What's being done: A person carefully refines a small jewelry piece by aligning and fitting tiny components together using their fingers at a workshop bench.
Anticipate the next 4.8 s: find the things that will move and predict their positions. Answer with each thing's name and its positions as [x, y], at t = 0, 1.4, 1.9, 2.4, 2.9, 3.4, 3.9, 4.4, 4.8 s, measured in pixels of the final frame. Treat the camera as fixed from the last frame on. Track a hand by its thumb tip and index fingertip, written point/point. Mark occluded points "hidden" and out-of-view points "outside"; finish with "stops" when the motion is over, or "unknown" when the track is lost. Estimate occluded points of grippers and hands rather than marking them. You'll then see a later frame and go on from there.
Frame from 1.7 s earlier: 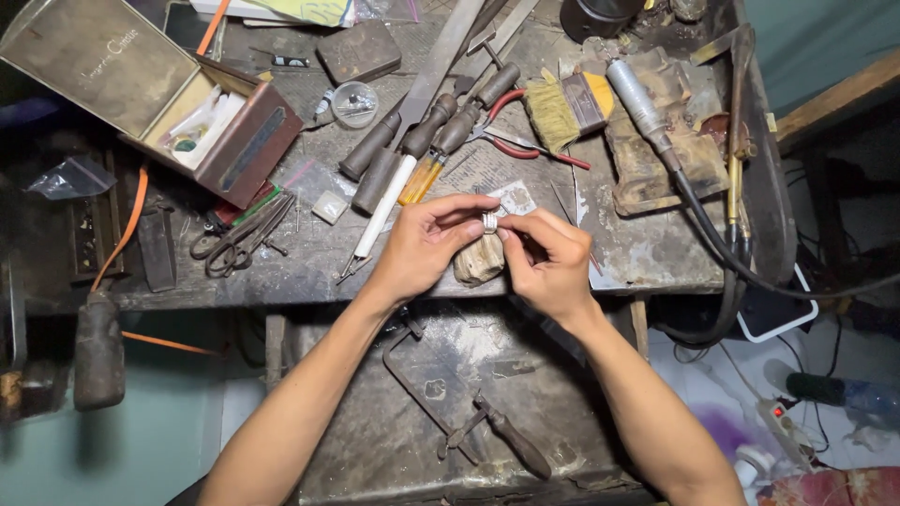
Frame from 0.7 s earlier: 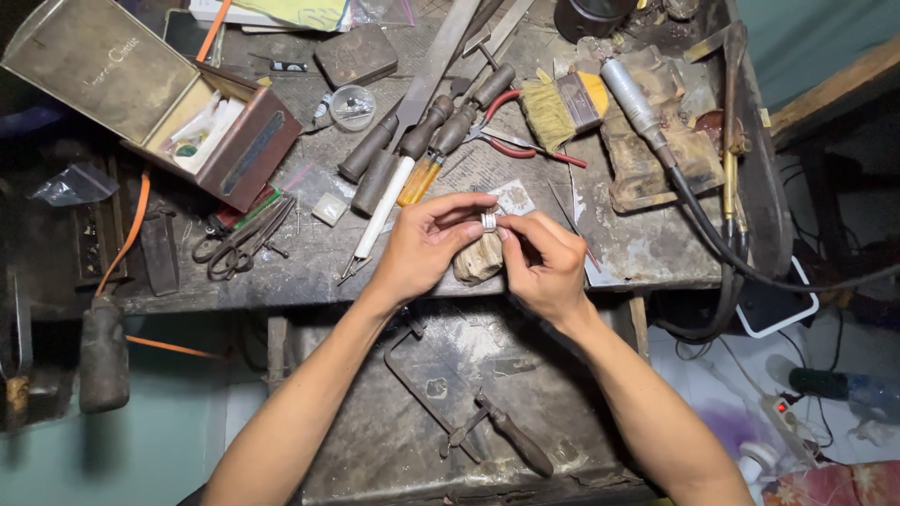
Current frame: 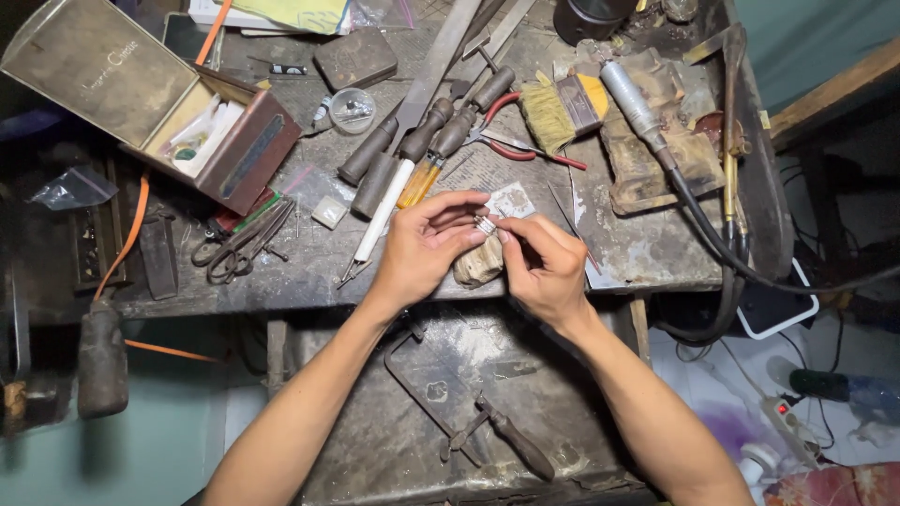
small wooden-handled graver: [530, 252] [533, 253] [550, 244] [538, 249] [536, 246] [535, 244] [536, 244] [534, 238] [534, 235]
left hand: [487, 234]/[484, 192] [483, 230]/[492, 215] [482, 227]/[491, 219] [480, 227]/[487, 220] stops
right hand: [503, 226]/[492, 225] [506, 226]/[494, 224] [520, 235]/[515, 216] [515, 243]/[501, 232] [514, 240]/[498, 230] [513, 241]/[495, 231] [514, 241]/[498, 233] [512, 239]/[502, 238] [510, 238]/[503, 240]

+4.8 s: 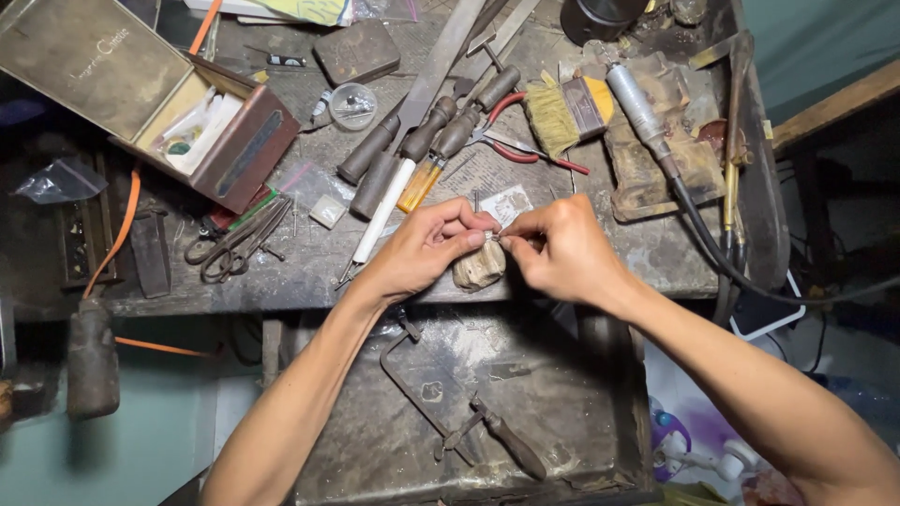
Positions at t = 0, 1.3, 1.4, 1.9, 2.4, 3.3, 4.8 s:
small wooden-handled graver: [534, 242] [528, 235] [531, 238] [531, 231] hidden hidden [557, 245]
right hand: [510, 244]/[503, 246] [510, 242]/[512, 246] [512, 245]/[512, 252] [511, 240]/[516, 245] [513, 251]/[523, 255] [518, 265]/[528, 266] [535, 241]/[523, 232]

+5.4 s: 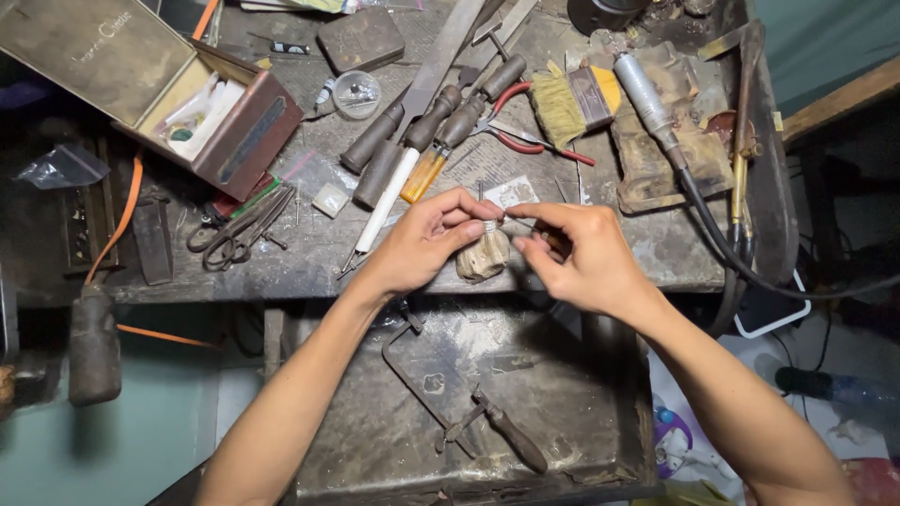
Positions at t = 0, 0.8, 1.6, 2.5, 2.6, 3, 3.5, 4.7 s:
small wooden-handled graver: [543, 235] [539, 238] [538, 235] [538, 232] [537, 232] [536, 230] [531, 227] [529, 221]

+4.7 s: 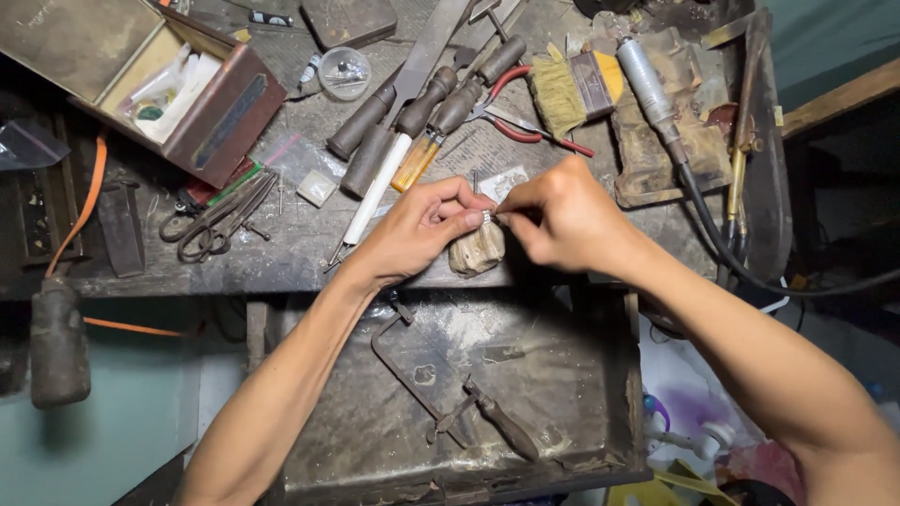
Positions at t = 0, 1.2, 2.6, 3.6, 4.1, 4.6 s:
small wooden-handled graver: [527, 214] [528, 212] hidden hidden hidden [546, 241]

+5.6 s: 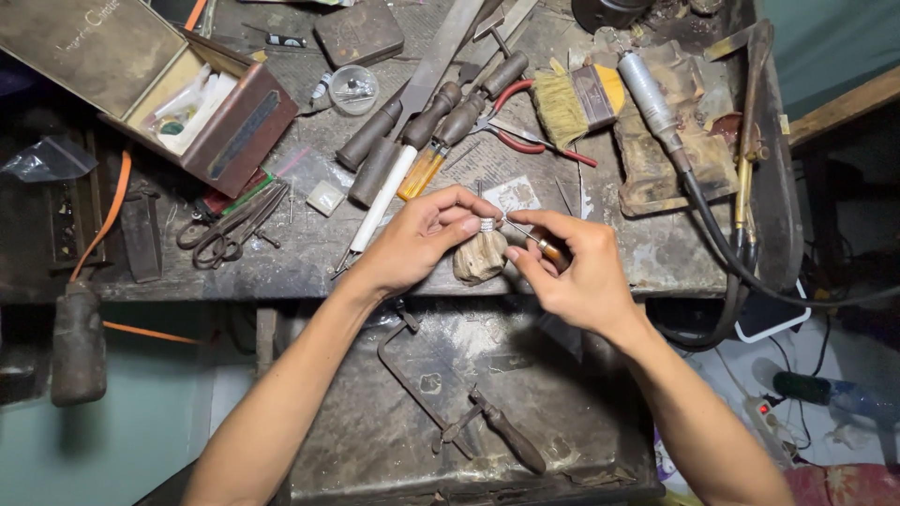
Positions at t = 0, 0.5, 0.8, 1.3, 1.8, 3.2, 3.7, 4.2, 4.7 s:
small wooden-handled graver: [541, 246] [538, 246] [538, 245] [538, 241] [538, 240] [528, 236] [527, 234] [532, 228] [532, 220]
left hand: [478, 224]/[495, 208] [479, 222]/[495, 210] [480, 226]/[492, 212] [481, 227]/[492, 214] [482, 227]/[492, 215] [485, 227]/[492, 221] [485, 228]/[488, 223] stops
right hand: [515, 250]/[509, 221] [514, 243]/[498, 227] [517, 238]/[498, 228] [516, 238]/[497, 227] [517, 237]/[498, 227] [517, 243]/[512, 244] [517, 240]/[508, 241] [512, 232]/[510, 235] [510, 229]/[511, 233]

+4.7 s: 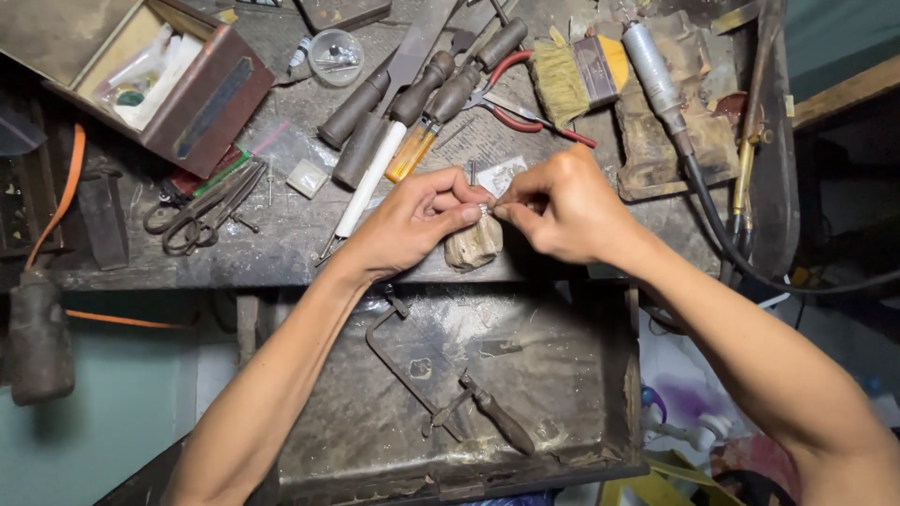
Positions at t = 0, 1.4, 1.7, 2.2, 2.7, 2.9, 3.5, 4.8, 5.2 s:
small wooden-handled graver: [530, 204] hidden hidden hidden [561, 203] [540, 233] [527, 243] [538, 249] [538, 244]
right hand: [506, 213]/[508, 217] [508, 219]/[514, 225] [507, 215]/[507, 221] [504, 209]/[509, 212] [533, 193]/[519, 175] [517, 214]/[502, 207] [509, 214]/[496, 213] [503, 247]/[503, 218] [513, 232]/[497, 221]

